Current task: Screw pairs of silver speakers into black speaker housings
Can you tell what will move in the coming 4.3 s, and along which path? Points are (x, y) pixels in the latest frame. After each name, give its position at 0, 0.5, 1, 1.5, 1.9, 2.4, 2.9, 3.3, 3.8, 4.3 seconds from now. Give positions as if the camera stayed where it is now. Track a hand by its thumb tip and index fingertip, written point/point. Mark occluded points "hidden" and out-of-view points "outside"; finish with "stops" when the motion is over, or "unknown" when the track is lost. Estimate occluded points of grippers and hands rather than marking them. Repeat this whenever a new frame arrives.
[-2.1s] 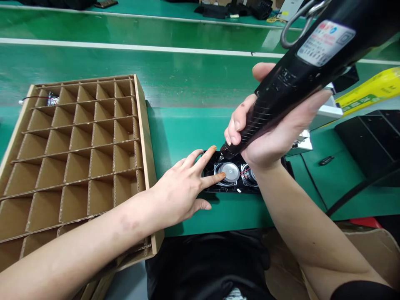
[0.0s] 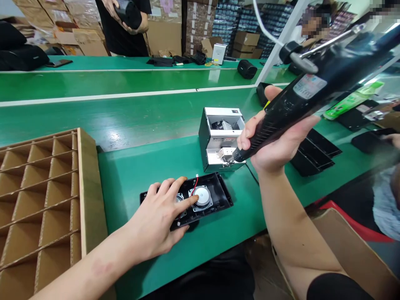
black electric screwdriver: (300, 100) (296, 160) (263, 174) (254, 173) (250, 176) (256, 187) (304, 131) (301, 95) (335, 132) (234, 191)

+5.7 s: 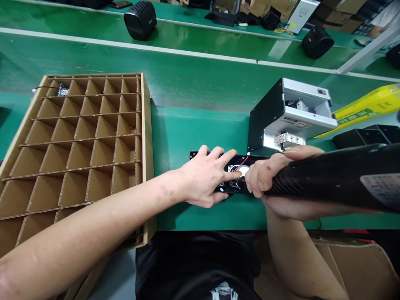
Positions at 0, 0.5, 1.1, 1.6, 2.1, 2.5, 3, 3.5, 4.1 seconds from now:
black electric screwdriver: (334, 179) (369, 165) outside outside hidden (397, 127) (358, 127) (381, 149) hidden
left hand: (228, 197)/(242, 175) (225, 196)/(242, 174) (209, 187)/(226, 169) (207, 188)/(224, 169) (209, 190)/(223, 171) (210, 192)/(224, 172) (210, 192)/(223, 171) (212, 195)/(224, 175) (215, 196)/(226, 173)

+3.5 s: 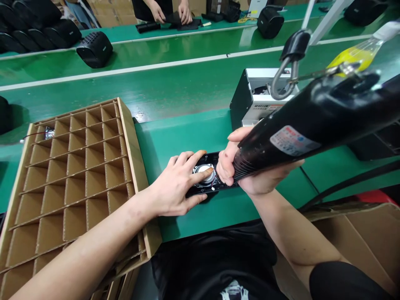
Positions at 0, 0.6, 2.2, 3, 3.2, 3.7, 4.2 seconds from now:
black electric screwdriver: (300, 129) hidden hidden (230, 131) (226, 134) (224, 156) (236, 169)
left hand: (205, 197)/(213, 174) (209, 197)/(215, 172) (202, 204)/(213, 176) stops

